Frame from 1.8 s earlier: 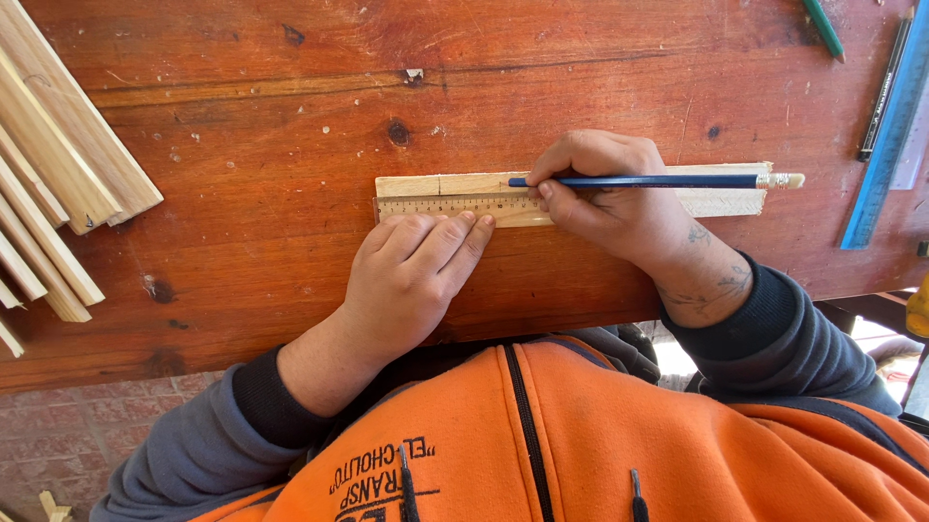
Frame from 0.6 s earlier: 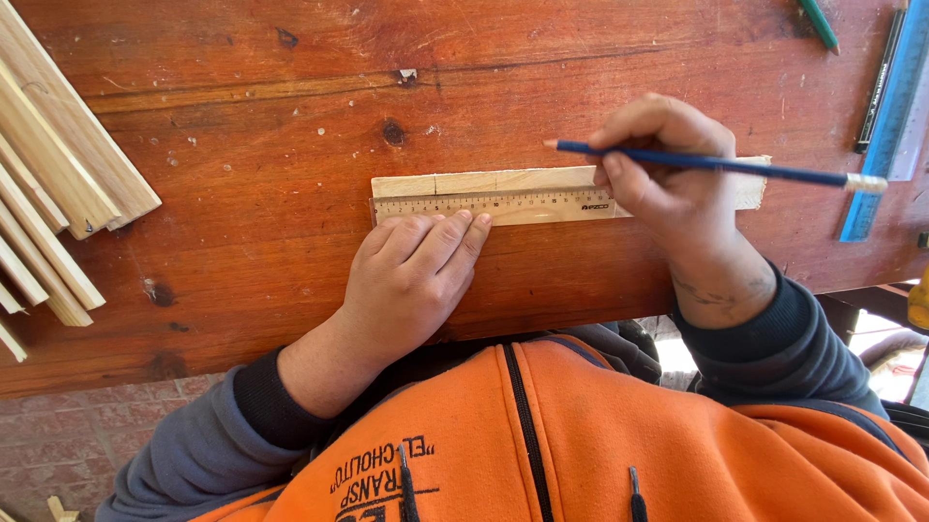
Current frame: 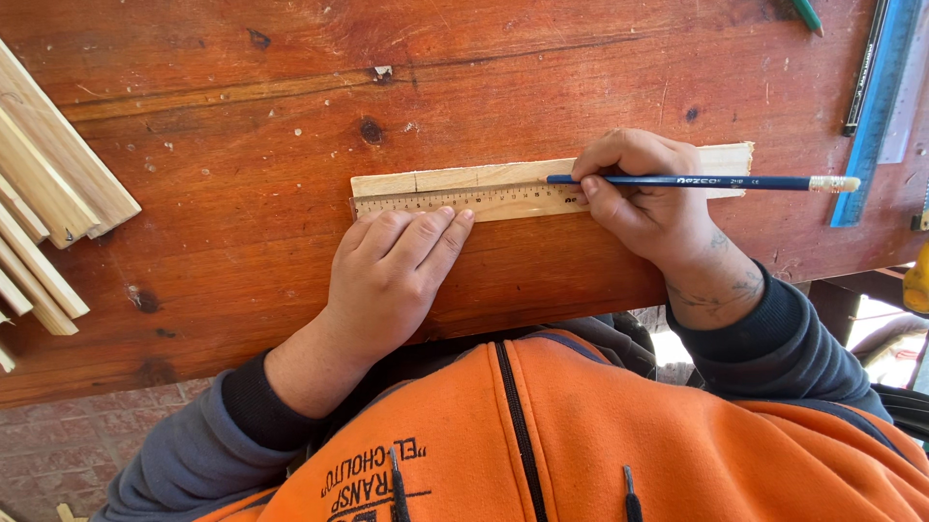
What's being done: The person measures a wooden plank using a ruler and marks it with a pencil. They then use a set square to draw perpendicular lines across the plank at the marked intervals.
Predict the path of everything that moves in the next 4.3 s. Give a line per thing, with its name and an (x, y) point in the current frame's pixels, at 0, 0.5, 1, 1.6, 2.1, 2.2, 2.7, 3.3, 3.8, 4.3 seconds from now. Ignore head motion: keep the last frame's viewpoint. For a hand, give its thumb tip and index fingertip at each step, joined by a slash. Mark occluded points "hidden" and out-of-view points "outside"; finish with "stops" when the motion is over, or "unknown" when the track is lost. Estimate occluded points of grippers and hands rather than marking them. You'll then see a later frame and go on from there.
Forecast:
blue pencil with eraser: (700, 181) (699, 172) (698, 170) (698, 169) (726, 160) (771, 156) (764, 172) (761, 166) (775, 164) (753, 225)
short clear plastic ruler: (473, 202) (474, 201) (474, 201) (472, 201) (473, 201) (478, 198) (482, 200) (480, 199) (486, 208) (587, 200)
left hand: (451, 232)/(463, 218) (449, 231)/(463, 219) (451, 230)/(463, 219) (449, 230)/(463, 219) (449, 230)/(465, 218) (450, 233)/(466, 218) (454, 223)/(471, 216) (451, 222)/(471, 215) (455, 234)/(477, 218) (552, 263)/(579, 211)
right hand: (584, 169)/(577, 172) (585, 168)/(575, 171) (586, 166)/(577, 168) (576, 166)/(569, 173) (602, 161)/(592, 166) (643, 155)/(628, 162) (638, 164)/(628, 171) (636, 157)/(624, 167) (664, 154)/(650, 156) (670, 219)/(692, 177)

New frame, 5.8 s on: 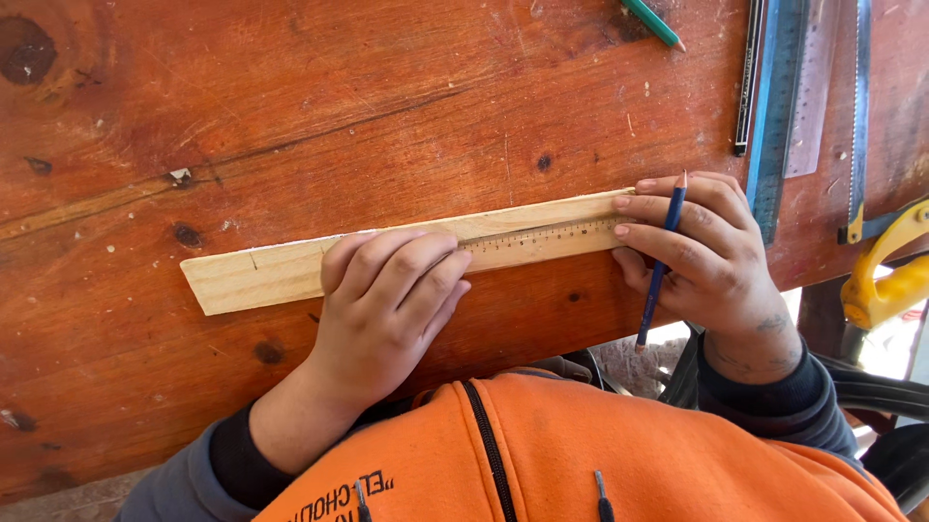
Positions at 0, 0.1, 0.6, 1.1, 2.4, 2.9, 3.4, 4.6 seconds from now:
blue pencil with eraser: (662, 261) (661, 257) (666, 256) (669, 257) (808, 289) (701, 190) (698, 212) (694, 212)
left hand: (465, 272)/(466, 258) (464, 266)/(466, 257) (462, 264)/(465, 255) (464, 261)/(462, 262) (468, 279)/(487, 264) stops
right hand: (613, 235)/(617, 233) (615, 232)/(616, 231) (615, 234)/(622, 233) (615, 235)/(632, 234) (809, 277)/(770, 220) (554, 226)/(543, 239) (558, 210)/(548, 227) (553, 211)/(546, 230)

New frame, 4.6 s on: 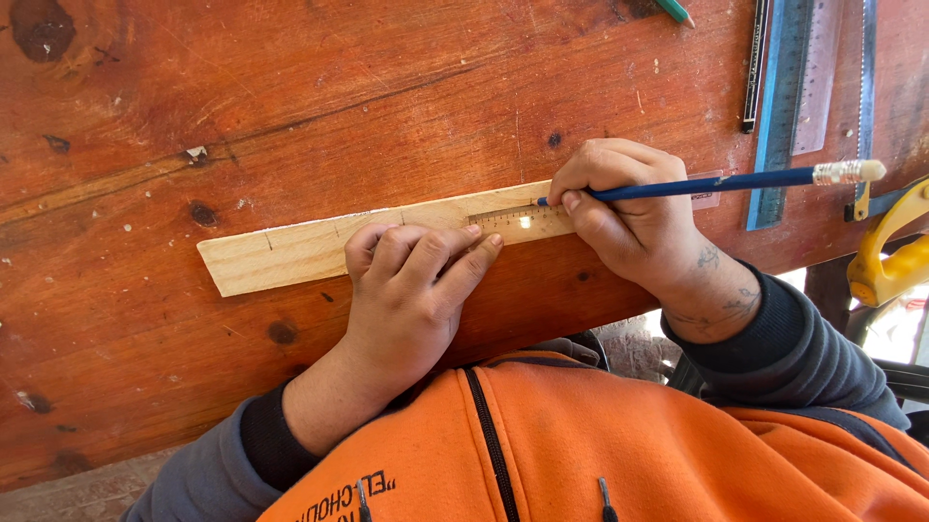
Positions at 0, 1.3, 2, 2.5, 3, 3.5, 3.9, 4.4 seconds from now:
blue pencil with eraser: (707, 186) (779, 224) (765, 241) (768, 227) (771, 222) (726, 255) (680, 270) (578, 289)
short clear plastic ruler: (595, 212) (596, 212) (590, 216) (595, 215) (594, 214) (597, 212) (601, 218) (503, 182)
light wooden plank: (428, 229) (428, 229) (428, 229) (428, 229) (428, 229) (428, 229) (428, 229) (347, 231)
left hand: (476, 257)/(499, 241) (491, 255)/(502, 241) (519, 273)/(557, 217) (525, 268)/(557, 212) (526, 268)/(558, 214) (521, 263)/(559, 216) (481, 221)/(525, 184) (388, 242)/(365, 182)
right hand: (566, 188)/(559, 208) (646, 188)/(631, 201) (637, 196)/(624, 207) (638, 192)/(624, 206) (640, 190)/(625, 201) (708, 201)/(679, 174) (648, 238)/(653, 241) (542, 253)/(562, 244)

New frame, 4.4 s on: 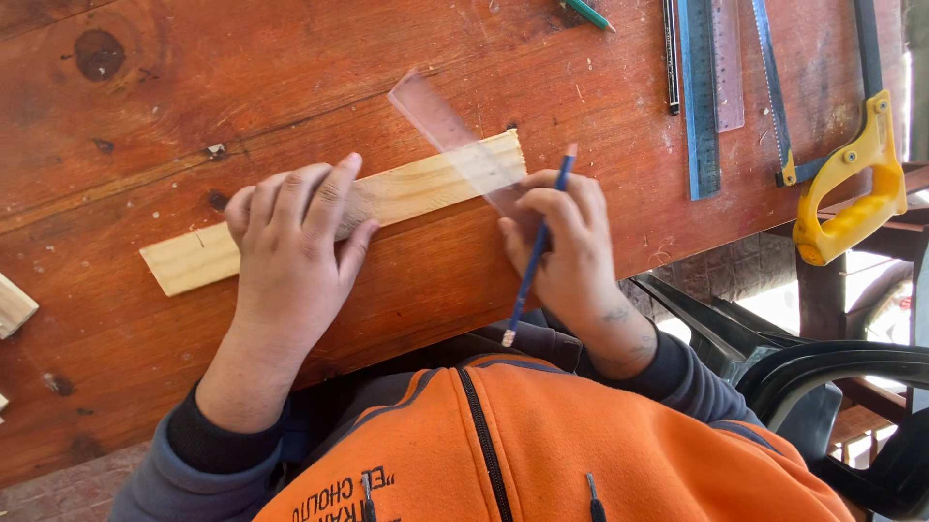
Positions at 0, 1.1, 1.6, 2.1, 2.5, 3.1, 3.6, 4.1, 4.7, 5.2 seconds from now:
blue pencil with eraser: (540, 245) (601, 140) (610, 142) (612, 157) (610, 156) (593, 188) (596, 186) (615, 159) (604, 166) (585, 173)
short clear plastic ruler: (467, 155) (450, 169) (451, 165) stops
left hand: (374, 216)/(352, 160) (463, 201)/(445, 135) stops
right hand: (506, 217)/(521, 205) (497, 150)/(501, 154) (494, 151)/(497, 153) (495, 151)/(496, 154) (494, 152)/(495, 154) (486, 157)/(486, 159) (486, 157)/(486, 157) (494, 152)/(497, 154) (487, 157)/(490, 156) (481, 146)/(483, 143)

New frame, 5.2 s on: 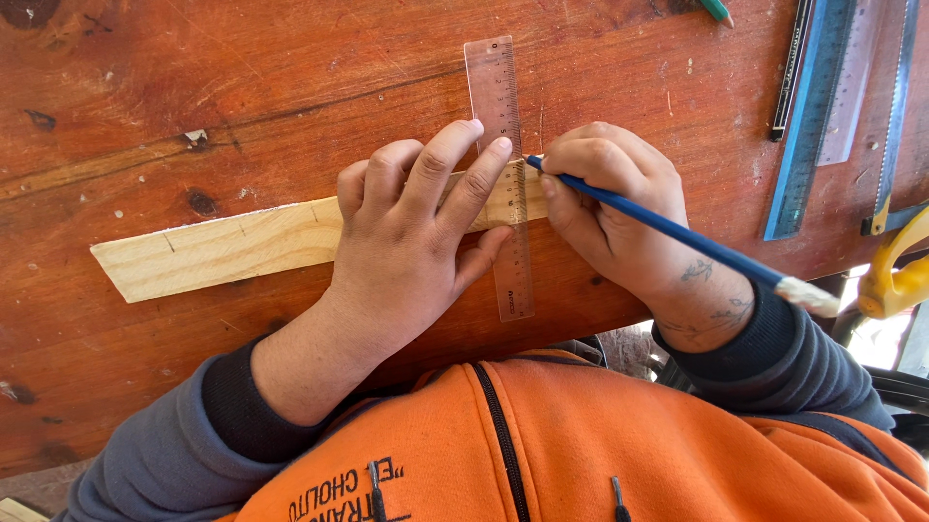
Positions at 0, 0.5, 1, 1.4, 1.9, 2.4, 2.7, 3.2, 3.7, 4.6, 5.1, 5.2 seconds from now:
blue pencil with eraser: (679, 233) (715, 226) (708, 228) (681, 236) (707, 231) (697, 234) (703, 224) (679, 235) (763, 215) (643, 175) (607, 216) (605, 214)
short clear plastic ruler: (499, 178) (499, 178) (498, 179) (499, 179) (499, 179) (500, 179) (500, 178) (501, 180) (447, 210) (416, 217) (406, 210) (406, 208)
left hand: (511, 224)/(503, 144) (509, 222)/(500, 144) (510, 224)/(502, 142) (509, 223)/(502, 142) (514, 223)/(503, 143) (513, 224)/(502, 142) (514, 224)/(503, 142) (511, 226)/(501, 142) (419, 225)/(431, 179) (437, 266)/(420, 202) (427, 261)/(404, 191) (429, 258)/(404, 189)
right hand: (546, 172)/(548, 168) (555, 179)/(557, 180) (550, 186)/(553, 185) (544, 172)/(546, 171) (547, 190)/(555, 195) (545, 213)/(554, 224) (546, 208)/(554, 215) (548, 172)/(550, 171) (608, 147)/(594, 143) (510, 179)/(494, 169) (470, 197)/(466, 205) (468, 194)/(464, 205)

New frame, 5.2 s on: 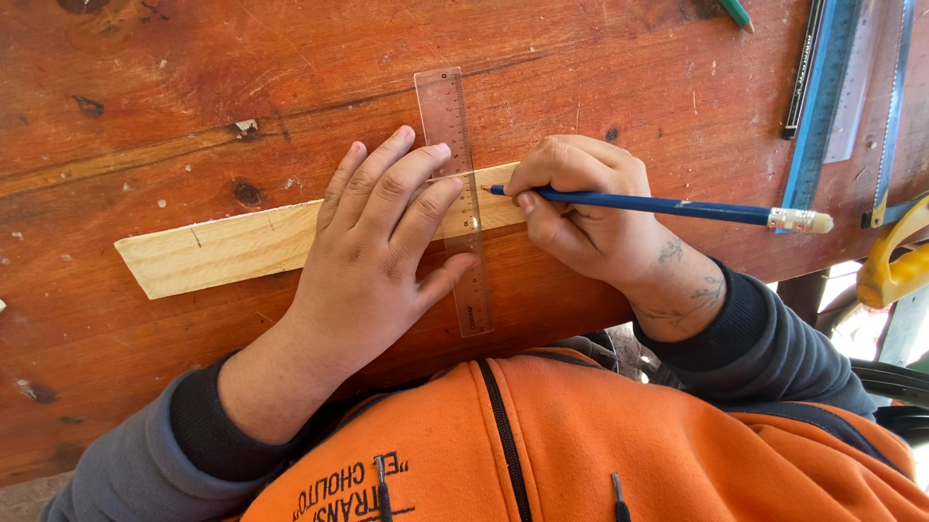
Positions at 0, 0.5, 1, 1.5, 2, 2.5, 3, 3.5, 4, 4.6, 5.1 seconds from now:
blue pencil with eraser: (656, 204) (653, 212) (657, 207) (645, 233) (642, 238) (645, 229) (652, 218) (643, 237) (662, 214) (645, 228) (649, 233)

